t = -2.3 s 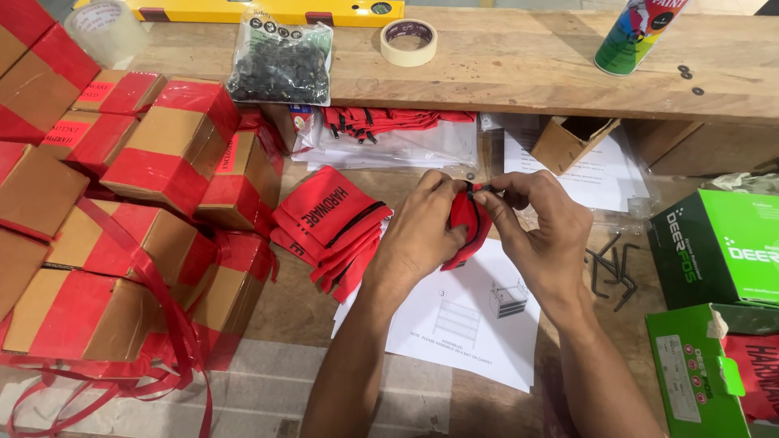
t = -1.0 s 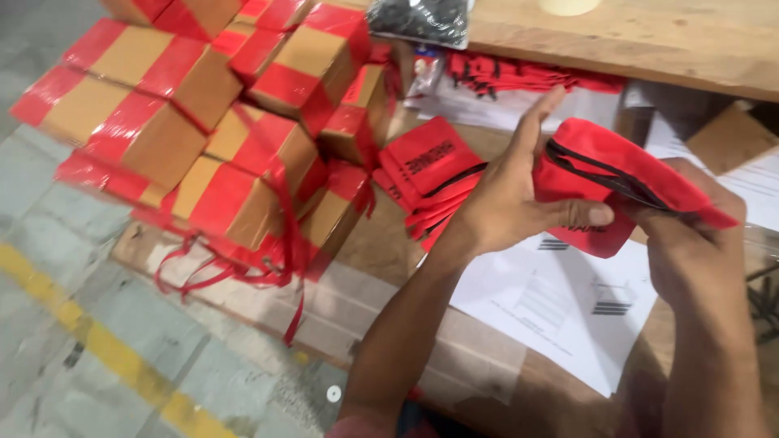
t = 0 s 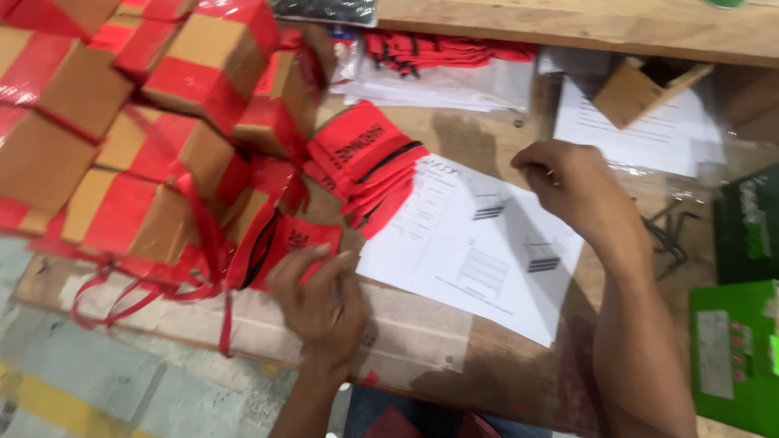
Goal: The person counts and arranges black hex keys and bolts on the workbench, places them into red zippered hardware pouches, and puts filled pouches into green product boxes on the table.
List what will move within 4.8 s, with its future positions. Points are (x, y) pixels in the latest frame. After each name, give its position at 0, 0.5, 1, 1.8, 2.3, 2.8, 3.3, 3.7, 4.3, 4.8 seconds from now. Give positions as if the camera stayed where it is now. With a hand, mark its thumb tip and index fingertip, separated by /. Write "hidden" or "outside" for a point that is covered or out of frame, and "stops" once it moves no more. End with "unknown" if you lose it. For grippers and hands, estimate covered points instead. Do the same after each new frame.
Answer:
red zippered hardware pouch: (287, 249) (302, 260) stops
black bolt: hidden hidden hidden hidden hidden hidden (485, 207) (501, 179) hidden hidden
black bolt: hidden hidden hidden hidden hidden hidden hidden (488, 214) (485, 211) (500, 193)
left hand: (336, 261)/(327, 257) (505, 207)/(514, 192) (515, 226)/(527, 214) (523, 231)/(533, 222) (521, 230)/(532, 221) (532, 219)/(537, 209) (467, 188)/(494, 192) (473, 191)/(495, 190) (479, 199)/(490, 188) (488, 201)/(488, 186)
right hand: (526, 172)/(517, 157) (760, 199)/(777, 172) (766, 369)/(748, 340) (762, 355)/(765, 315) outside outside (494, 208)/(480, 182) (510, 183)/(502, 152) (531, 174)/(528, 164) (499, 201)/(488, 173)

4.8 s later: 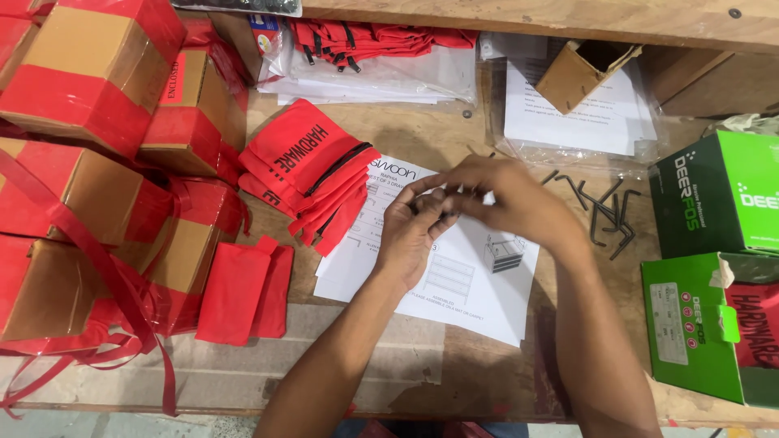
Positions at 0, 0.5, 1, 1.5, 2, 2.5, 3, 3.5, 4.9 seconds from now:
black bolt: (452, 190) (469, 169) (484, 162) stops
black bolt: hidden hidden hidden hidden (433, 208) (444, 204) (503, 168) (498, 163) hidden
black bolt: hidden hidden hidden hidden (420, 215) (417, 205) (416, 206) (416, 208) (471, 161)
left hand: (439, 198)/(439, 181) (431, 190)/(422, 174) (433, 188)/(426, 177) (434, 189)/(427, 177) (405, 176)/(434, 174) (387, 171)/(433, 167) (395, 172)/(430, 166) (398, 172)/(430, 165) (387, 168)/(422, 154)
right hand: (453, 200)/(439, 171) (461, 189)/(455, 172) (481, 160)/(476, 147) (481, 167)/(477, 152) (485, 164)/(476, 136) (452, 207)/(445, 189) (511, 172)/(509, 159) (501, 168)/(501, 157) (474, 160)/(463, 152)

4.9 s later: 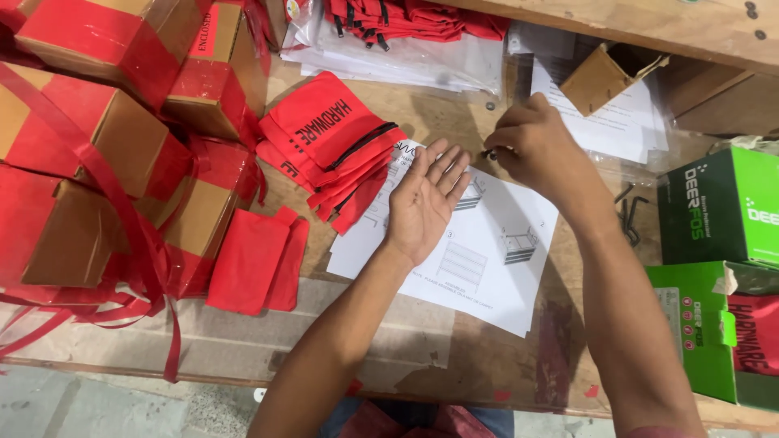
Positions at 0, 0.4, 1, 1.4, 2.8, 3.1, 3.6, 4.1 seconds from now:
red zippered hardware pouch: (757, 336) (757, 336) (757, 336) outside outside (769, 326) stops
black bolt: (493, 153) (486, 152) (519, 153) stops
left hand: (413, 152)/(445, 142) (414, 149)/(446, 139) (414, 154)/(448, 145) (413, 153)/(444, 144) (422, 153)/(450, 146) (448, 162)/(466, 147) (472, 182)/(505, 199) (475, 187)/(495, 193)
right hand: (498, 153)/(489, 143) (492, 150)/(483, 147) (595, 152)/(596, 122) (716, 330)/(709, 300) (719, 338)/(717, 324) outside (498, 218)/(485, 199) (512, 195)/(503, 182)

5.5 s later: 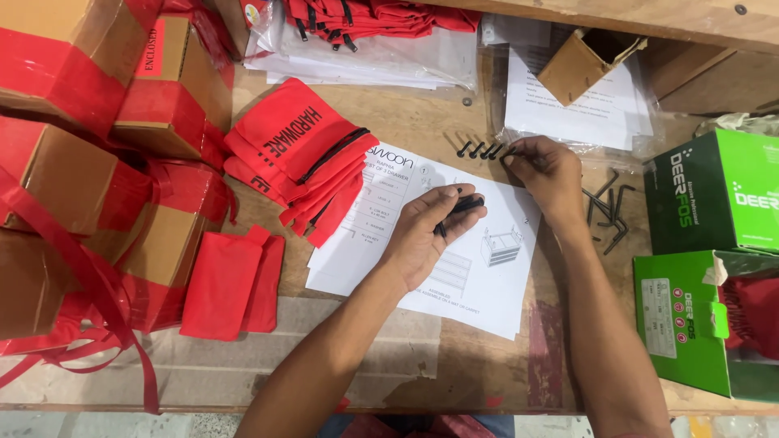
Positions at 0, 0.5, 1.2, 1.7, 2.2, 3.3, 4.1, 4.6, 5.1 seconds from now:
black bolt: hidden hidden (476, 205) (533, 170) (476, 116) (453, 143) stops
left hand: (451, 194)/(466, 195) (451, 193)/(470, 194) (450, 191)/(470, 190) (450, 189)/(471, 190) (453, 189)/(475, 189) (451, 190)/(474, 189) (448, 192)/(474, 191) (438, 183)/(460, 201) (433, 180)/(468, 173)
right hand: (510, 160)/(510, 151) (517, 157)/(520, 139) (497, 209)/(493, 194) (532, 187)/(526, 161) (485, 118)/(483, 102) (469, 139)/(470, 111) (490, 220)/(479, 198) (454, 224)/(455, 192) (463, 230)/(458, 205)

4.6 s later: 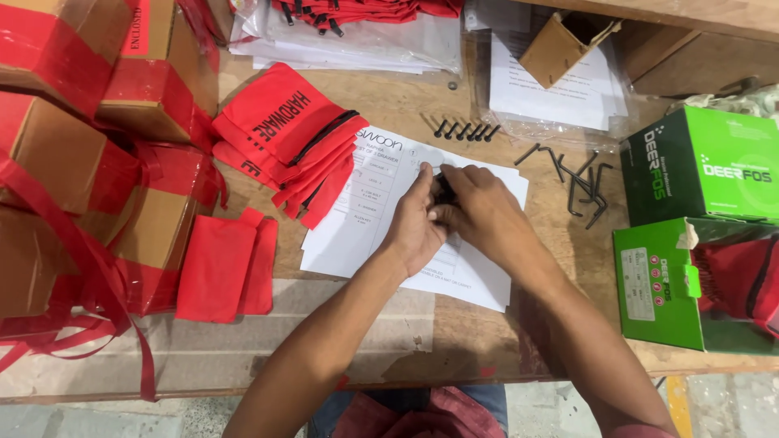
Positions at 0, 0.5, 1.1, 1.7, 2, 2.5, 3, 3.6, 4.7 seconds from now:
red zippered hardware pouch: (740, 277) (740, 277) (740, 277) (740, 277) (739, 253) (717, 284) stops
black bolt: (482, 133) (482, 133) (482, 133) (482, 133) (482, 133) (482, 133) (482, 133) (482, 133) (510, 141)
black bolt: (492, 133) (492, 133) (492, 133) (492, 133) (492, 133) (492, 133) (486, 135) (488, 136) (518, 139)
handful of black bolts: (441, 190) (444, 193) (497, 219) outside (688, 269) hidden hidden hidden hidden
left hand: (426, 167)/(448, 184) (422, 162)/(455, 156) (453, 182)/(471, 149) (460, 183)/(489, 171) (458, 180)/(488, 170) (444, 185)/(447, 160) (454, 196)/(460, 177) (456, 201)/(462, 181) (455, 204)/(460, 184)
right hand: (444, 204)/(444, 173) (452, 211)/(447, 186) (502, 210)/(494, 202) outside (684, 281)/(692, 254) (630, 217)/(637, 191) (490, 137)/(492, 117) (482, 137)/(486, 116) (531, 126)/(517, 121)

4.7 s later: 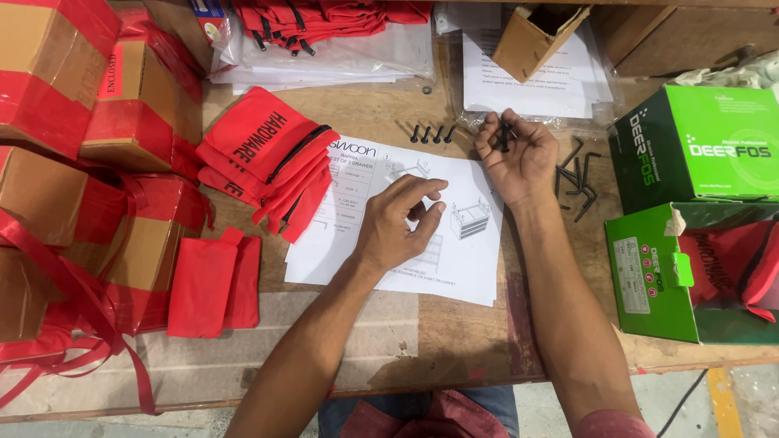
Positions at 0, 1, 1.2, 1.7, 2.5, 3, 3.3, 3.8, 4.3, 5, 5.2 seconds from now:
red zippered hardware pouch: (268, 135) (268, 135) (268, 135) (268, 135) (283, 127) (366, 122) (361, 133) stops
black bolt: (502, 136) hidden hidden (463, 142) stops
left hand: (442, 206)/(444, 185) (442, 203)/(445, 185) (443, 203)/(445, 186) (440, 200)/(443, 185) (286, 141)/(289, 137) (371, 145)/(375, 129) (388, 158)/(384, 148) (378, 169)/(383, 157) (370, 157)/(371, 133) (367, 147)/(361, 125) (369, 147)/(363, 126)
right hand: (520, 119)/(504, 116) (481, 137)/(471, 116) (482, 133)/(477, 119) (484, 135)/(476, 123) (528, 121)/(528, 110) (547, 114)/(567, 84) (535, 113)/(559, 84) (514, 114)/(513, 103) (395, 134)/(394, 116) (490, 105)/(477, 85) (484, 129)/(484, 108)

